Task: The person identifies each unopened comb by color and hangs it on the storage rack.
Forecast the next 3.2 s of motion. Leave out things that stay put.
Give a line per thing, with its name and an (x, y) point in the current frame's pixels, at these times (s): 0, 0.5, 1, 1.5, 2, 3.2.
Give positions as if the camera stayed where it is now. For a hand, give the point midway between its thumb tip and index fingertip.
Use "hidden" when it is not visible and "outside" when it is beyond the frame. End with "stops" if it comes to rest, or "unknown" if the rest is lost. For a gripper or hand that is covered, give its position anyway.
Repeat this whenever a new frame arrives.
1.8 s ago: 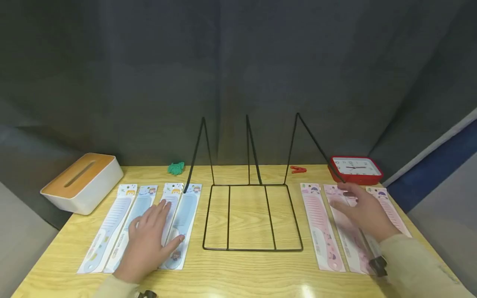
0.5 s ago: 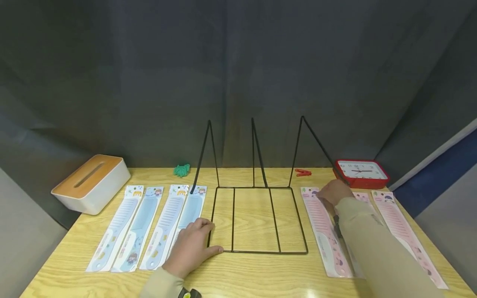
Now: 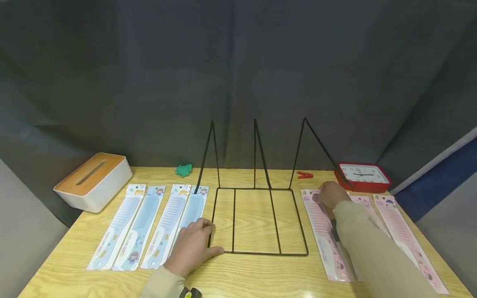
pink wide-tooth comb in packet: (325, 232) (312, 232) (273, 252) (267, 246) (268, 244) (255, 175)
right hand: (322, 197) (314, 183) (281, 203) (275, 188) (275, 185) (270, 136)

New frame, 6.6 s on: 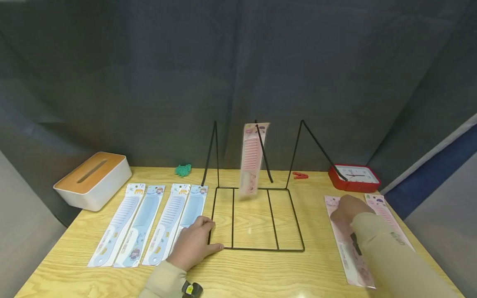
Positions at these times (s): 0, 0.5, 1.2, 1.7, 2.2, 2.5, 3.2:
pink fine-tooth comb in packet: hidden hidden (324, 222) (282, 238) (279, 232) (276, 223) hidden

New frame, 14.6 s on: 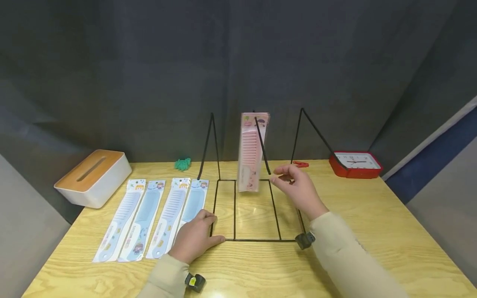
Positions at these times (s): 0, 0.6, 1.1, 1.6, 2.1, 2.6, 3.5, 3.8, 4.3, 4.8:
blue fine-tooth comb in packet: (193, 209) (193, 209) (193, 209) (193, 209) (193, 209) (200, 220) (200, 230) (196, 228) (205, 231) (209, 225)
left hand: (229, 226) (229, 228) (229, 228) (223, 214) (210, 187) (213, 190) (207, 188) (202, 183) (203, 190) (207, 181)
right hand: (279, 174) (294, 212) (293, 219) (293, 220) (293, 221) (293, 221) (292, 222) (295, 219) stops

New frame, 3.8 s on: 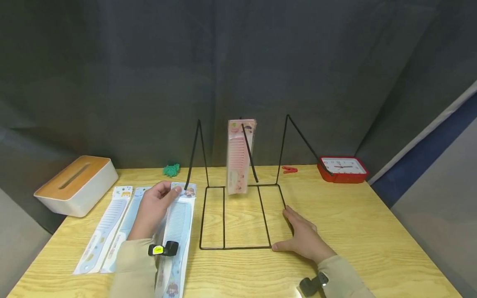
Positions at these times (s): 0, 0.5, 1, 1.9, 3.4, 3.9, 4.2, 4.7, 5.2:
blue fine-tooth comb in packet: (177, 238) (179, 244) (179, 240) (198, 168) (205, 159) stops
blue wide-tooth comb in packet: (156, 224) (156, 224) (156, 224) (156, 224) (166, 235) (155, 240) (170, 244) (187, 238) (203, 222)
left hand: (189, 189) (188, 197) (191, 189) (202, 136) (182, 186) (167, 186) (178, 193) (187, 183) (193, 176)

